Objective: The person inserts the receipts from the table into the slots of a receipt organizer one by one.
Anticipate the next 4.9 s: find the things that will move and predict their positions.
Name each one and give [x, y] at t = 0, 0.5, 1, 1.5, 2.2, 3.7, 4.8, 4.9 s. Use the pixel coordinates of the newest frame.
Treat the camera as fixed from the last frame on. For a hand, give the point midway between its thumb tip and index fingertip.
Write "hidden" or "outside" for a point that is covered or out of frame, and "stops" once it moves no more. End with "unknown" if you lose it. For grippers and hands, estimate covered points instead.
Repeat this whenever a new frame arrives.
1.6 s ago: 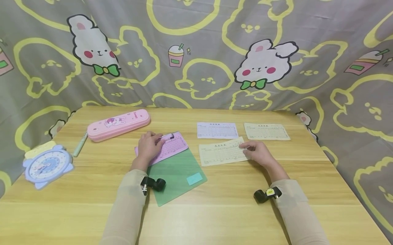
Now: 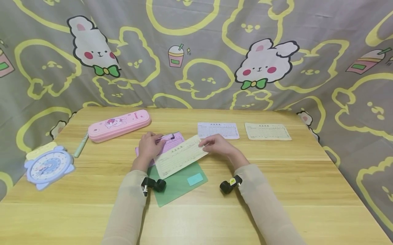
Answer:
pale yellow receipt: [181, 157] [171, 155] [167, 153] [166, 153] [168, 154] [164, 150] stops
right hand: [202, 149] [191, 150] [186, 149] [185, 148] [186, 147] [182, 144] [184, 146] [185, 147]

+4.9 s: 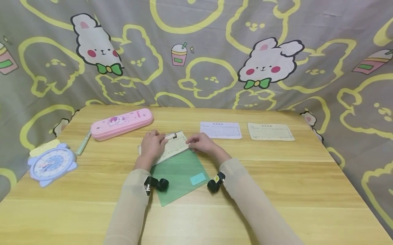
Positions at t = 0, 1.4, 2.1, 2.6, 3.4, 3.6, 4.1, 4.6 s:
right hand: [188, 146] [281, 122] [284, 129] [284, 131] [286, 132] [289, 133] [292, 135] [295, 136]

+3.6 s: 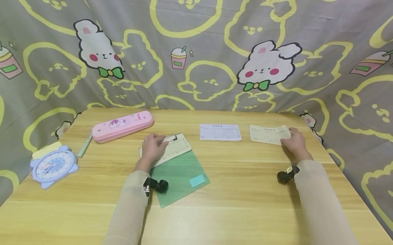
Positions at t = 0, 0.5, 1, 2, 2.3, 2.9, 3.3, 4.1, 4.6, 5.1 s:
pale yellow receipt: [271, 135] [273, 138] [274, 134] [248, 118] [225, 127] [199, 147] [189, 151] [172, 157] [168, 154] [169, 155]
right hand: [288, 134] [291, 136] [295, 138] [268, 120] [246, 125] [218, 139] [207, 142] [189, 147] [186, 147] [185, 147]

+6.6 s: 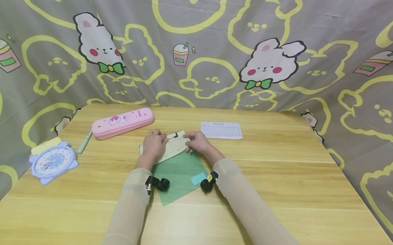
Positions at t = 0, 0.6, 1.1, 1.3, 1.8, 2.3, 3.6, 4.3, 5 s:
lavender-white receipt: [221, 130] [221, 130] [221, 130] [221, 130] [221, 130] [222, 130] [226, 131] [214, 125] [193, 147]
right hand: [184, 141] [190, 140] [216, 128] [228, 124] [236, 126] [236, 128] [243, 130] [235, 126] [211, 139]

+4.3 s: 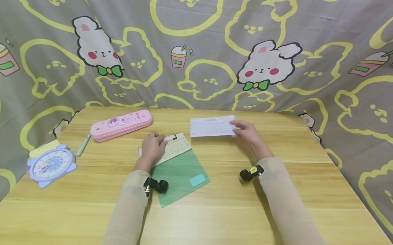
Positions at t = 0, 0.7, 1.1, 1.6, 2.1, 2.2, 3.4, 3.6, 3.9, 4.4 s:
lavender-white receipt: [212, 127] [192, 148] [179, 153] [171, 153] [169, 153] [168, 153] [167, 150] stops
right hand: [233, 127] [210, 141] [197, 146] [189, 147] [186, 147] [186, 147] [184, 144] [184, 144] [183, 142] [186, 146]

